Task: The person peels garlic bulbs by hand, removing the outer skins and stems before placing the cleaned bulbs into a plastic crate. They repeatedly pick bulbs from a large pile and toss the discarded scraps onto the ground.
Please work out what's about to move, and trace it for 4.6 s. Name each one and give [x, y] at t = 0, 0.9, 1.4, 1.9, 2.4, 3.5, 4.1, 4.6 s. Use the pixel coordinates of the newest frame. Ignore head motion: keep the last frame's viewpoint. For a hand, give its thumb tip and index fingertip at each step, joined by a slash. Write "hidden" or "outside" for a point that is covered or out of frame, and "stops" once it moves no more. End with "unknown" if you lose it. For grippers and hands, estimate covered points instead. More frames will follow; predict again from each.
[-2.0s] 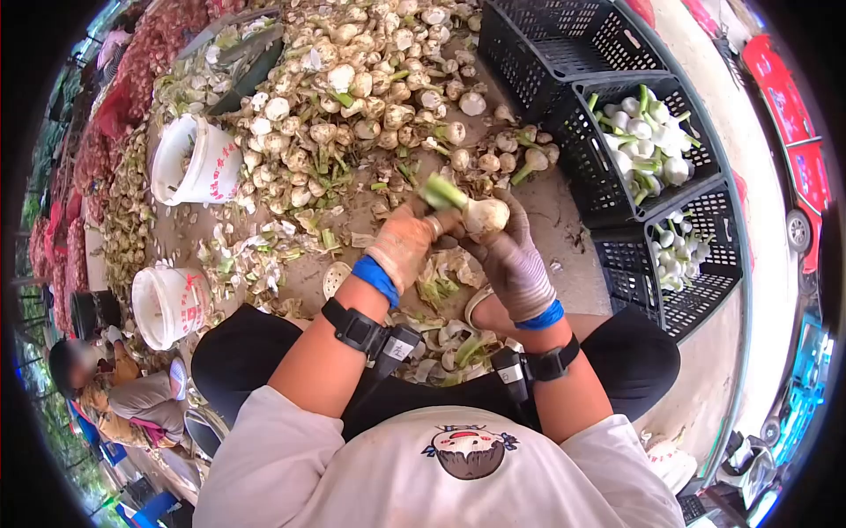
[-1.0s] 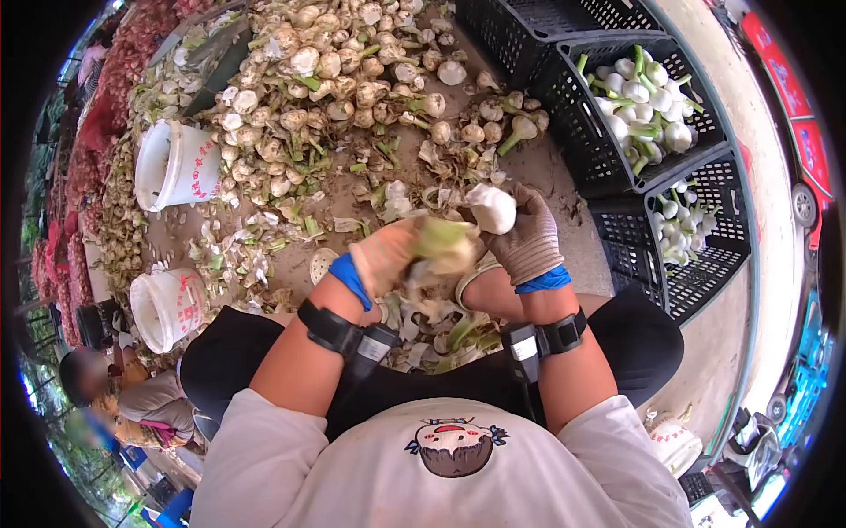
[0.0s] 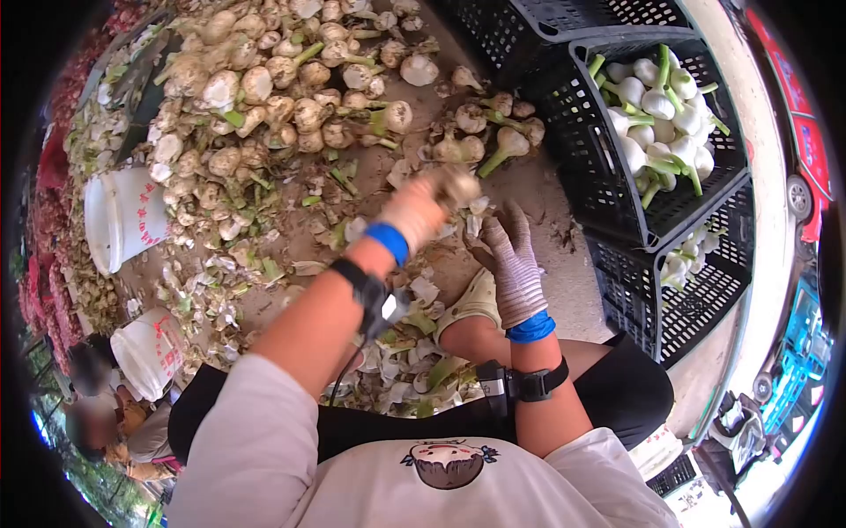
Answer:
small garlic bulb with thin stem: [456, 186] [460, 401] [485, 341] [711, 302] hidden hidden hidden hidden
small garlic bulb: hidden hidden hidden hidden [475, 287] [488, 342] hidden hidden
garlic bulb with thick green stem: [513, 141] [513, 141] [513, 141] [513, 141] [513, 141] [513, 141] [513, 141] [432, 225]
left hand: [453, 197]/[455, 178] [437, 406]/[438, 374] [416, 352]/[432, 325] [446, 196]/[452, 167] [475, 279]/[463, 271] [425, 345]/[443, 327] [423, 280]/[429, 256] [432, 266]/[422, 226]
right hand: [497, 221]/[500, 208] [497, 383]/[487, 346] [509, 316]/[479, 305] [587, 249]/[550, 235] [473, 302]/[491, 262] [511, 307]/[489, 297] [490, 156]/[487, 151] [448, 237]/[442, 200]

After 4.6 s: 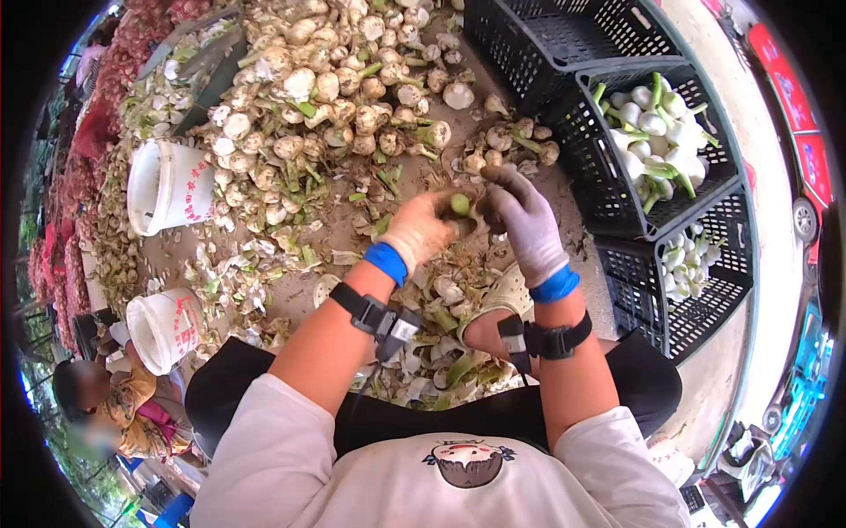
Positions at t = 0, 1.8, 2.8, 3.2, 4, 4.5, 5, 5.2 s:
garlic bulb with green stem: [493, 158] [493, 158] [486, 247] [493, 300] [672, 232] hidden hidden hidden
garlic bulb with green stem: [475, 162] [475, 162] [475, 162] [475, 162] [475, 162] [489, 158] [423, 245] [434, 280]
left hand: [472, 230]/[464, 202] [458, 266]/[447, 243] [452, 283]/[453, 251] [437, 358]/[459, 327] [448, 313]/[442, 289] [434, 246]/[429, 228] [430, 223]/[407, 214] [414, 259]/[406, 235]
right hand: [489, 194]/[484, 174] [519, 156]/[525, 144] [511, 244]/[482, 251] [513, 305]/[482, 287] [665, 240]/[647, 213] [482, 162]/[495, 150] [423, 257]/[434, 216] [437, 293]/[442, 253]

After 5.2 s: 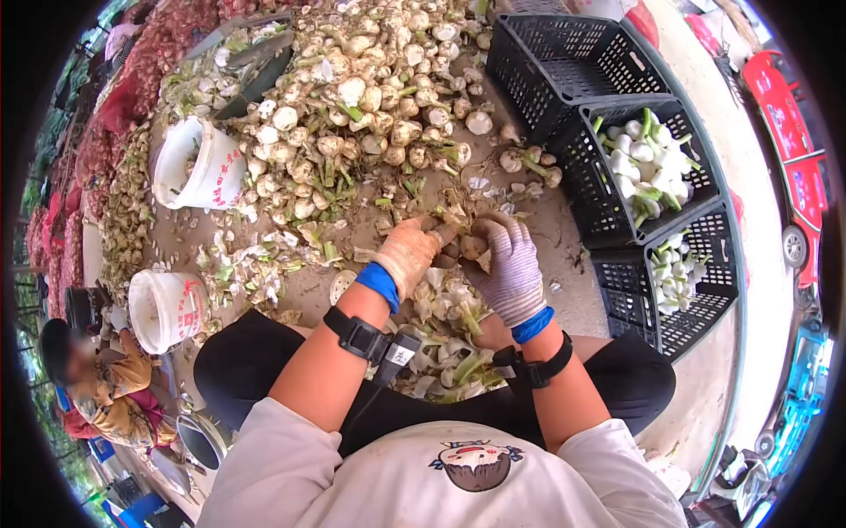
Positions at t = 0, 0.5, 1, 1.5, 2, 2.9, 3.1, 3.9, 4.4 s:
garlic bulb with green stem: [472, 246] [517, 270] [515, 277] [532, 276] [543, 301] [699, 225] hidden hidden hidden
garlic bulb with green stem: [553, 176] [553, 176] [553, 176] [553, 176] [553, 176] [553, 176] [549, 164] [486, 241] [511, 269]
left hand: [451, 235]/[443, 219] [458, 257]/[450, 235] [494, 281]/[481, 252] [516, 273]/[502, 262] [491, 284]/[497, 275] [487, 284]/[486, 268] [473, 255]/[470, 241] [460, 231]/[459, 226] [456, 247]/[455, 231]
right hand: [470, 261]/[481, 222] [535, 245]/[526, 231] [498, 295]/[519, 249] [551, 279]/[528, 257] [555, 258]/[528, 259] [591, 177]/[583, 167] [536, 183]/[554, 168] [484, 252]/[502, 220] [552, 239]/[511, 246]

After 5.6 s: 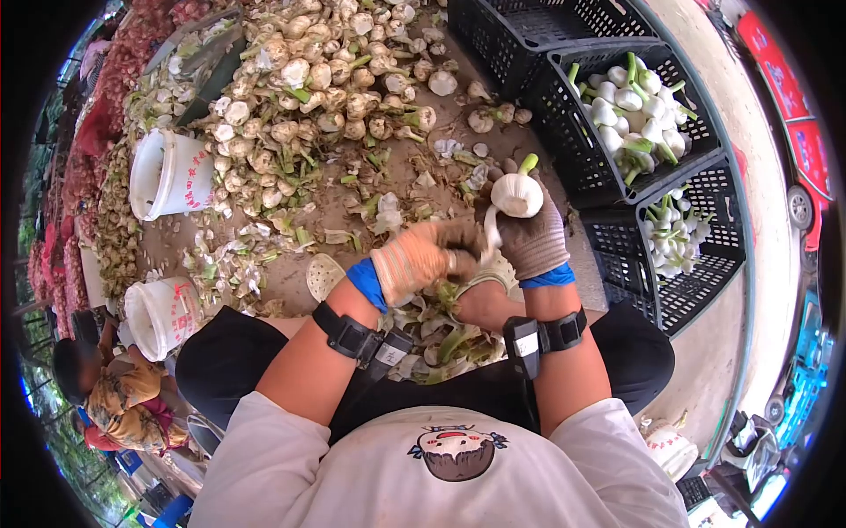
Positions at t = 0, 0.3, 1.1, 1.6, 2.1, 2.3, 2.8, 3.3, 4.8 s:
garlic bulb with long stem: [481, 120] [481, 120] [426, 203] [466, 224] [477, 212] [469, 207] [471, 216] [478, 221] [446, 162]
left hand: [473, 267]/[480, 257] [457, 255]/[459, 232] [414, 201]/[408, 194] [433, 247]/[441, 226] [410, 232]/[412, 212] [439, 213]/[432, 200] [471, 222]/[455, 202] [445, 233]/[446, 210] [426, 170]/[422, 161]
right hand: [537, 170]/[509, 161] [569, 93]/[554, 85] [416, 219]/[422, 167] [478, 205]/[467, 192] [488, 191]/[467, 190] [473, 191]/[462, 193] [477, 188]/[481, 187] [494, 180]/[481, 190] [443, 153]/[446, 144]

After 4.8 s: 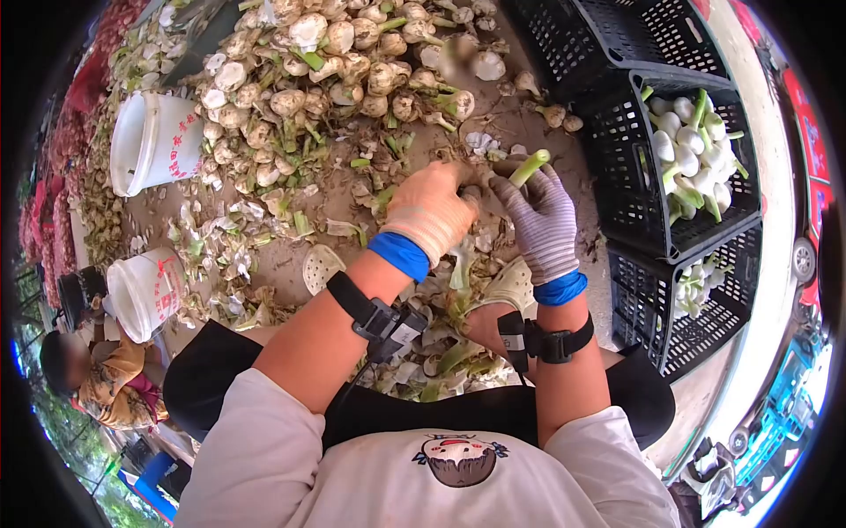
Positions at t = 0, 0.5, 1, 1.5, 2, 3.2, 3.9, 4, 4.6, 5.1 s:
garlic bulb with long stem: [498, 193] [711, 156] hidden hidden hidden hidden hidden hidden hidden hidden
large garlic bulb with long stem: [459, 104] [459, 104] [471, 143] [470, 246] [510, 316] [536, 270] [518, 280] [520, 273] [498, 279] [453, 252]
left hand: [471, 196]/[464, 179] [453, 203]/[450, 178] [439, 150]/[424, 141] [440, 238]/[445, 219] [449, 320]/[466, 282] [504, 403]/[494, 350] [498, 369]/[498, 343] [491, 367]/[482, 348] [496, 384]/[492, 305] [459, 317]/[459, 252]
right hand: [498, 183]/[502, 168] [613, 127]/[589, 108] [460, 154]/[490, 130] [460, 280]/[495, 233] [571, 322]/[530, 301] [597, 280]/[555, 262] [581, 270]/[531, 274] [578, 264]/[529, 264] [564, 304]/[530, 293] [525, 268]/[536, 231]

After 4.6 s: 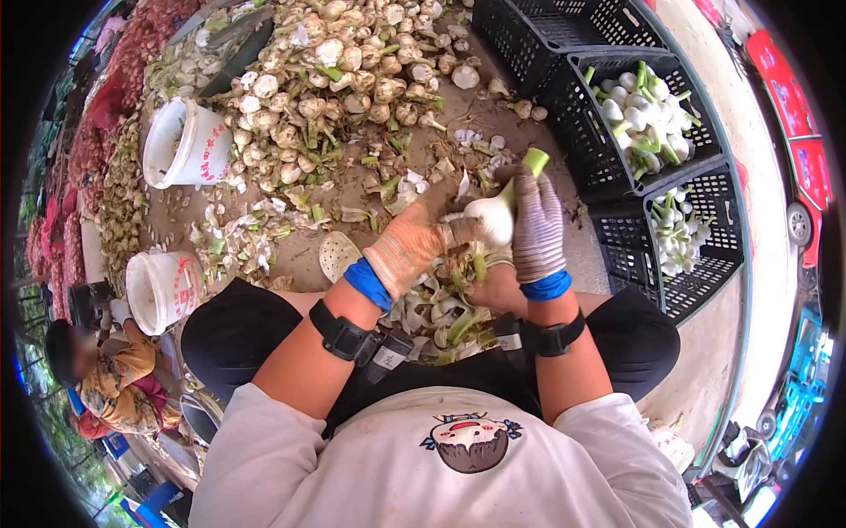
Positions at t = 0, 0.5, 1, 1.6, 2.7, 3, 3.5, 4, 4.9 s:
large garlic bulb with long stem: [489, 222] [451, 214] [448, 218] hidden [638, 74] stops
garlic bulb with green stem: hidden hidden hidden [340, 37] [492, 216] [488, 207] [501, 165] hidden hidden
garlic bulb with pale stem: hidden hidden hidden hidden hidden hidden hidden [345, 54] [491, 198]
left hand: [485, 224]/[475, 186] [454, 208]/[450, 173] [445, 192]/[453, 172] [340, 35]/[335, 28] [460, 248]/[460, 229] [416, 154]/[437, 146] [449, 251]/[459, 224] [352, 68]/[349, 44] [456, 185]/[454, 185]
right hand: [524, 169]/[501, 176] [495, 165]/[502, 149] [472, 152]/[473, 146] [471, 85]/[477, 80] [527, 185]/[511, 179] [534, 177]/[475, 185] [541, 140]/[509, 133] [500, 110]/[475, 108] [498, 200]/[484, 175]

